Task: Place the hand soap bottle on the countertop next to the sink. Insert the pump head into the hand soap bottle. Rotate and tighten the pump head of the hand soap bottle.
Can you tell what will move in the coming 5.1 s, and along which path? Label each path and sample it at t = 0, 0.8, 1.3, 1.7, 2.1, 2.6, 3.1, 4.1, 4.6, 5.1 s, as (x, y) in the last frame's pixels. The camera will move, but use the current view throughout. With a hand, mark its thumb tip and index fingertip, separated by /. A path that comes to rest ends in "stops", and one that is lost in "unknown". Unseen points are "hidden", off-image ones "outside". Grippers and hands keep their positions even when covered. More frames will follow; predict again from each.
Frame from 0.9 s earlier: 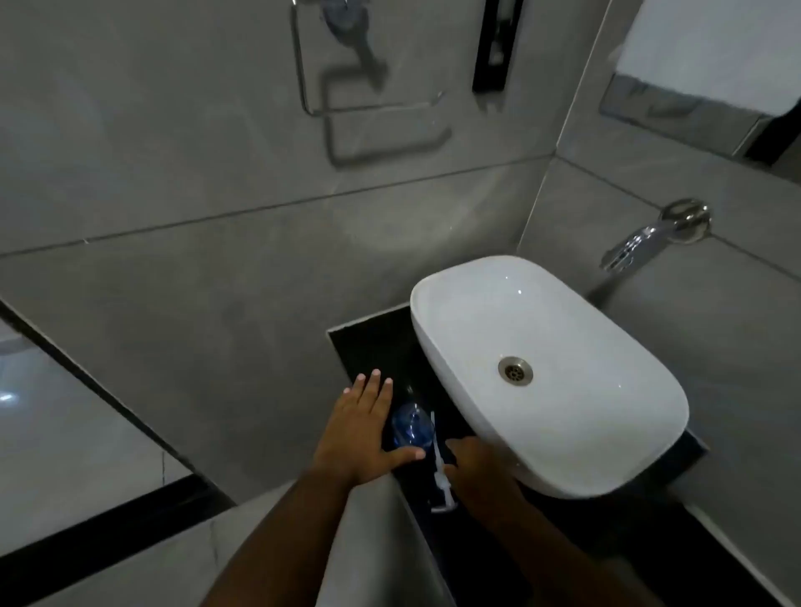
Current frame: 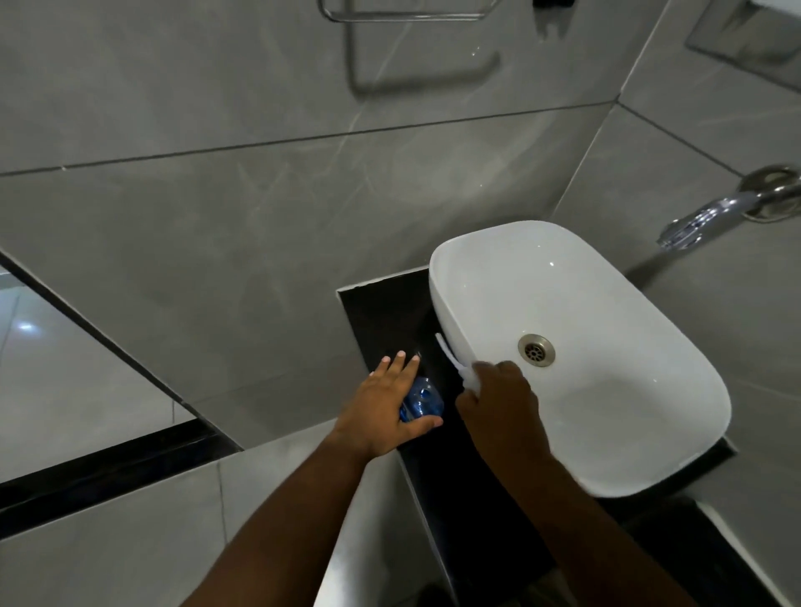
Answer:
white soap pump head with tube: (468, 375) (446, 373) (428, 389) (427, 384) stops
right hand: (467, 383)/(473, 367) (439, 381)/(436, 356) (424, 407)/(435, 366) (416, 397)/(424, 375) (417, 398)/(423, 376) (419, 395)/(435, 396) (430, 402)/(434, 400) (427, 395)/(427, 380) (419, 392)/(420, 381) (417, 400)/(410, 388)

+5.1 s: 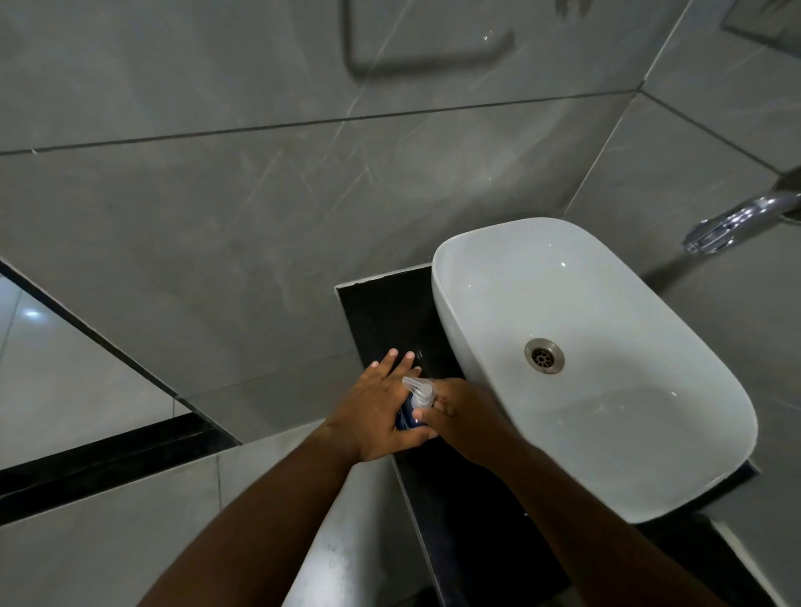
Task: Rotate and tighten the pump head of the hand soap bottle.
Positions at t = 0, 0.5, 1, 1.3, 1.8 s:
white soap pump head with tube: (421, 392) (421, 390) (419, 392) (422, 389) (407, 368)
left hand: (432, 426)/(422, 367) (435, 424)/(428, 372) (435, 427)/(430, 362) (437, 428)/(428, 361) (419, 409)/(401, 357)
right hand: (413, 409)/(406, 395) (409, 402)/(412, 378) (420, 385)/(415, 360) (417, 391)/(417, 362) (404, 381)/(399, 375)

